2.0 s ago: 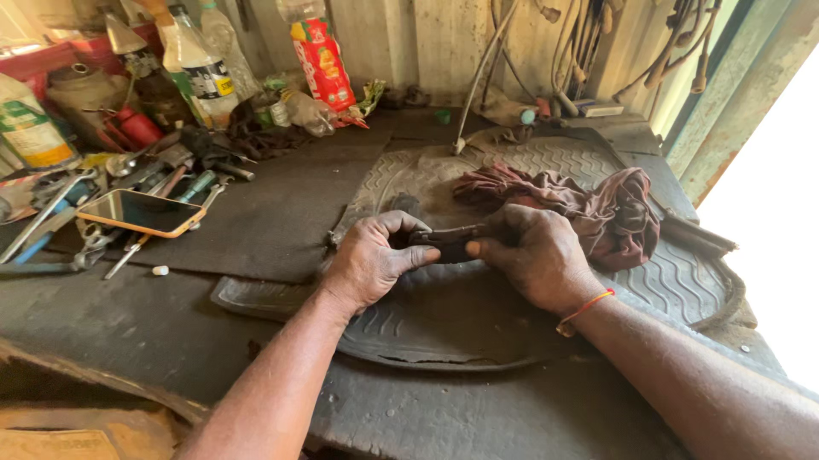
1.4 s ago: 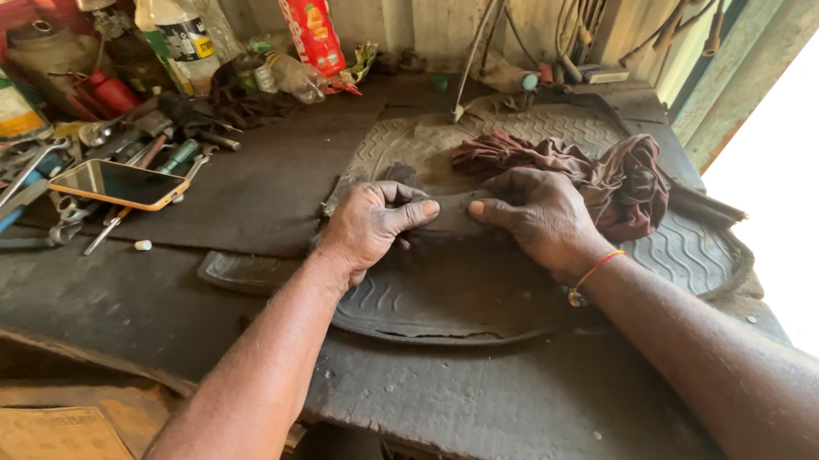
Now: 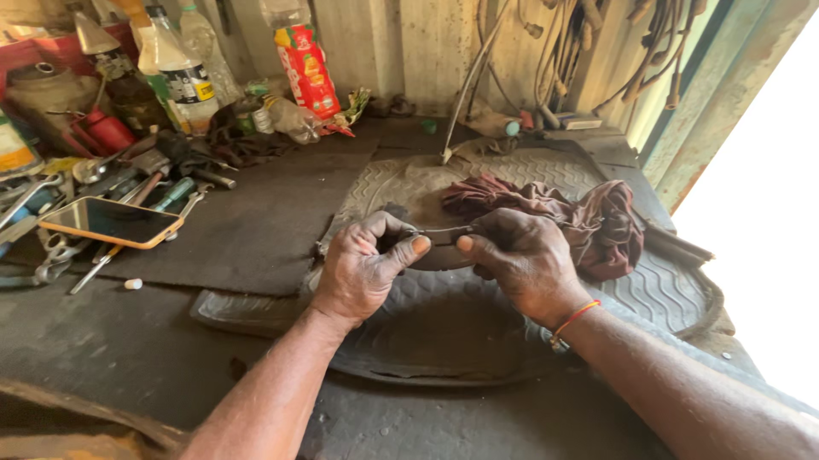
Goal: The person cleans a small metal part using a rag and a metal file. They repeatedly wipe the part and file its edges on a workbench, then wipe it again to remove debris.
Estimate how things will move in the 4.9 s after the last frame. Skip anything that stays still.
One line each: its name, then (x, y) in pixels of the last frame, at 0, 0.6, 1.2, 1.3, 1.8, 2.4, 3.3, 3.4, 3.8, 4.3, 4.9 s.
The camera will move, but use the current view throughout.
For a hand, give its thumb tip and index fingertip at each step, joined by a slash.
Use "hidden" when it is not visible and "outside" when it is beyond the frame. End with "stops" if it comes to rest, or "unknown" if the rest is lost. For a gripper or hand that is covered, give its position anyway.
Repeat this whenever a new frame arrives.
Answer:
small dark metal brake pad: (442, 248) (449, 241) (445, 247) (445, 248) (445, 243) (439, 248) (443, 262) (442, 258) (427, 235) (426, 237) (437, 231)
left hand: (426, 243)/(417, 245) (432, 246)/(424, 233) (430, 241)/(421, 239) (429, 240)/(421, 237) (428, 247)/(423, 231) (425, 241)/(424, 232) (444, 256)/(432, 254) (441, 253)/(432, 252) (388, 211)/(401, 215) (429, 246)/(418, 208) (390, 208)/(401, 193)
right hand: (462, 243)/(472, 244) (468, 246)/(479, 238) (467, 230)/(474, 240) (464, 233)/(472, 242) (464, 237)/(476, 234) (456, 249)/(469, 245) (443, 279)/(455, 268) (445, 277)/(458, 265) (476, 239)/(461, 224) (471, 239)/(464, 230) (479, 222)/(469, 233)

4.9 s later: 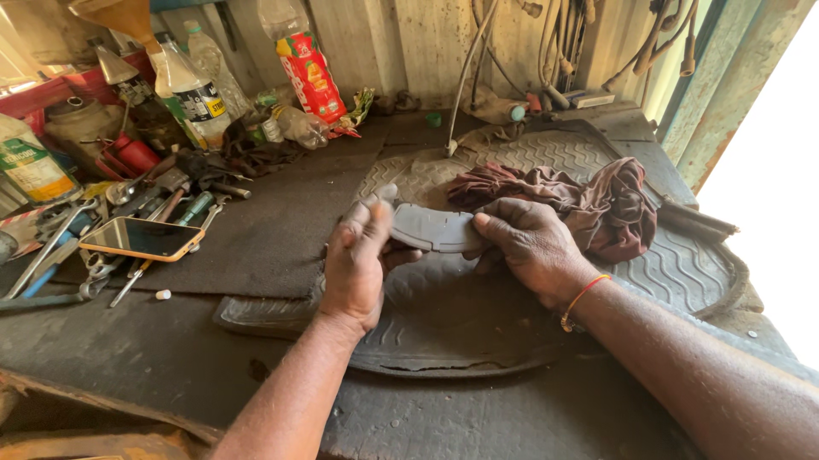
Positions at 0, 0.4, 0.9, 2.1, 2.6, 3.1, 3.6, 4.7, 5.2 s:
small dark metal brake pad: (435, 229) (416, 244) (407, 235) (440, 272) (431, 261) (430, 281) (438, 261) (428, 282) (448, 296)
maroon rag: (569, 203) (569, 203) (550, 195) (524, 227) (538, 205) (525, 228) (521, 221) (514, 230) (530, 236)
left hand: (386, 210)/(397, 194) (384, 213)/(419, 217) (373, 207)/(412, 207) (360, 202)/(452, 208) (377, 207)/(446, 214) (375, 203)/(455, 201) (368, 198)/(467, 209) (426, 238)/(446, 231) (449, 249)/(465, 242)
right hand: (477, 217)/(468, 228) (422, 290)/(418, 280) (530, 210)/(552, 196) (453, 258)/(416, 234) (552, 175)/(529, 156) (439, 278)/(422, 258) (498, 209)/(486, 187) (438, 247)/(423, 224) (455, 232)/(454, 216)

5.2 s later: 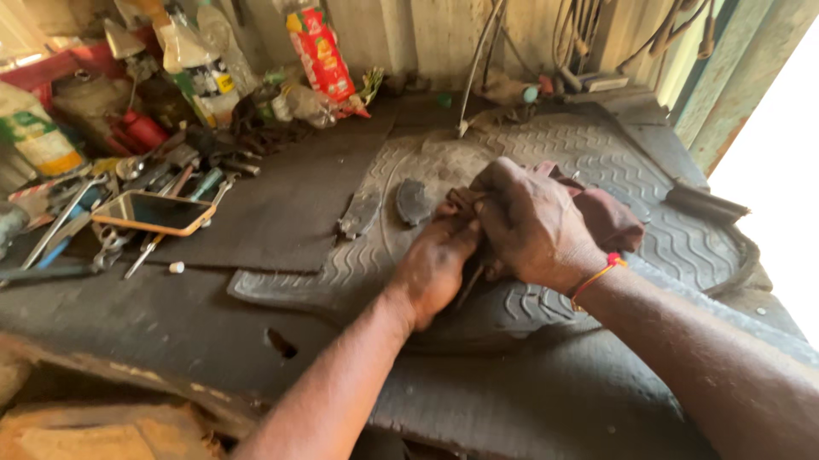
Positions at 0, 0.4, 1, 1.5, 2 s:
small dark metal brake pad: (471, 271) (461, 259) (452, 250) (435, 252) (447, 254)
maroon rag: (557, 211) (541, 214) stops
left hand: (472, 224)/(489, 217) (459, 209)/(474, 193) (448, 203)/(463, 194) (431, 192)/(465, 197) (441, 189)/(471, 189)
right hand: (481, 206)/(480, 190) (477, 205)/(481, 190) (465, 226)/(442, 198) (451, 252)/(446, 194) (442, 301)/(443, 193)

